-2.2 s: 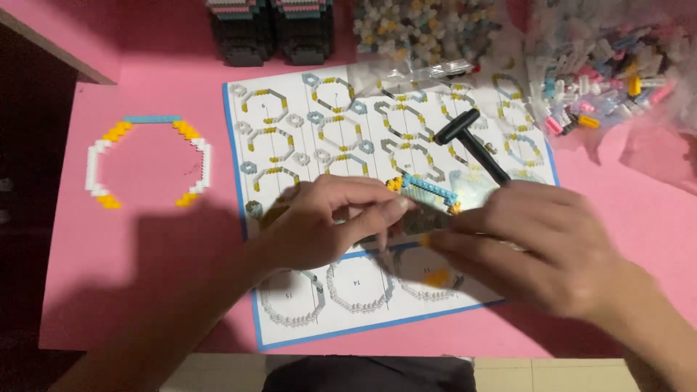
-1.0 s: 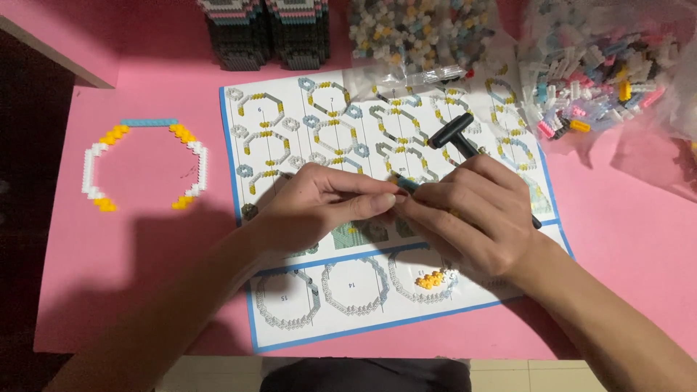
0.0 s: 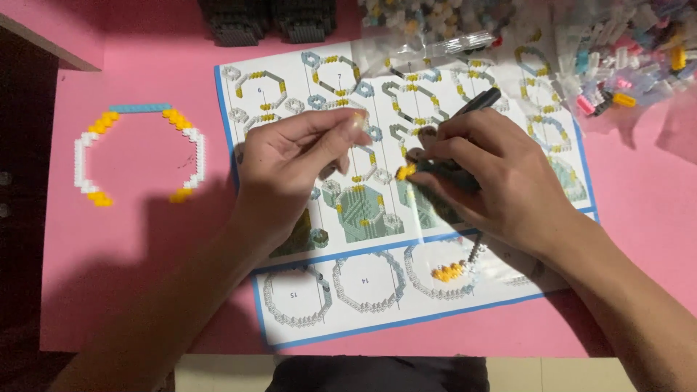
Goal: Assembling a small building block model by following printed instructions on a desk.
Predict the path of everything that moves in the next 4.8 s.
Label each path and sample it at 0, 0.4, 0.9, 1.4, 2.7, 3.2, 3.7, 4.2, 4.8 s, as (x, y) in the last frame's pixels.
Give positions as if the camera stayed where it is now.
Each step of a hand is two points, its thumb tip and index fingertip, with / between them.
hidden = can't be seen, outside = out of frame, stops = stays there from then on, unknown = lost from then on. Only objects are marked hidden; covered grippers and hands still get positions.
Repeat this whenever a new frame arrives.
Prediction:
partial block ring with blue, yellow and white sections: (452, 180) (463, 183) (462, 182) (469, 184) (470, 187) (470, 187) (470, 187) (470, 187) (460, 177)
small yellow brick: (358, 118) (385, 152) (395, 178) (405, 168) hidden hidden hidden hidden hidden
small yellow brick: hidden hidden hidden hidden hidden hidden outside (498, 273) (397, 167)
left hand: (356, 132)/(366, 121) (380, 164)/(391, 148) (389, 172)/(403, 174) (393, 178)/(403, 168) (333, 120)/(368, 133) (344, 125)/(378, 137) (372, 155)/(396, 160) (425, 263)/(446, 236) (396, 183)/(401, 168)
right hand: (415, 180)/(423, 149) (445, 187)/(435, 166) (431, 187)/(419, 184) (424, 184)/(422, 166) outside outside outside (516, 282)/(514, 279) (427, 182)/(440, 157)

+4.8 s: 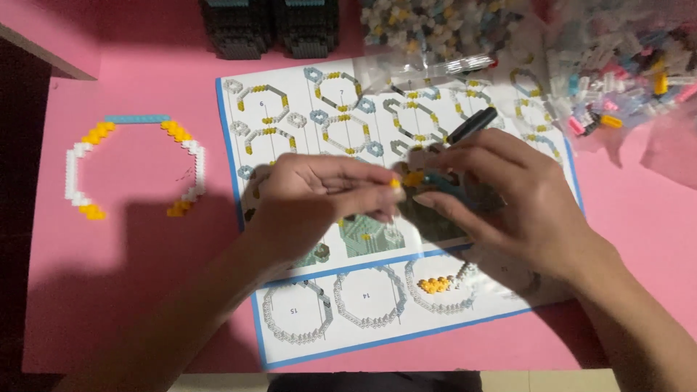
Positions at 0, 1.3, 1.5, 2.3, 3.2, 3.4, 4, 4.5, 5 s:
partial block ring with blue, yellow and white sections: (454, 192) (447, 211) (447, 212) (448, 212) (448, 213) (445, 212) (443, 212) (440, 213) (438, 218)
small yellow brick: (395, 183) (400, 208) (398, 208) (406, 208) (405, 217) (405, 218) (404, 218) (404, 220) (402, 226)
left hand: (395, 199)/(399, 183) (391, 206)/(403, 202) (392, 203)/(406, 191) (394, 205)/(403, 195) (398, 210)/(401, 201) (399, 209)/(400, 205) (399, 210)/(400, 203) (397, 210)/(398, 208) (398, 218)/(396, 212)
right hand: (425, 198)/(438, 173) (425, 224)/(415, 209) (424, 225)/(418, 210) (425, 226)/(424, 213) (426, 230)/(422, 212) (425, 229)/(421, 212) (421, 225)/(419, 212) (418, 225)/(419, 216) (412, 231)/(418, 227)

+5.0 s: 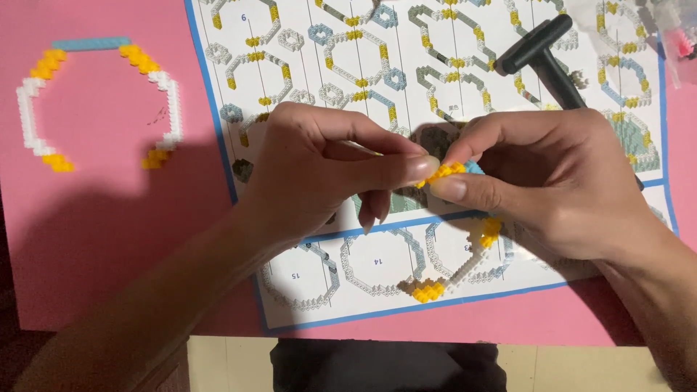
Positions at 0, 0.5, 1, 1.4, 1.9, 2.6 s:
partial block ring with blue, yellow and white sections: (475, 169) (473, 172) (482, 171) (487, 192) stops
small black hammer: (563, 87) (563, 87) (563, 87) (569, 101) (559, 65) (482, 150)
small yellow brick: (426, 180) (424, 186) (429, 178) (403, 157) (403, 157) hidden
left hand: (421, 169)/(419, 160) (426, 172)/(421, 166) (424, 165)/(422, 157) (395, 113)/(360, 175) (362, 66)/(356, 113) (367, 71)/(352, 131)
right hand: (438, 185)/(447, 181) (437, 192)/(447, 185) (451, 194)/(449, 165) (571, 125)/(581, 83) (620, 60)/(618, 86) (576, 88)/(613, 174)

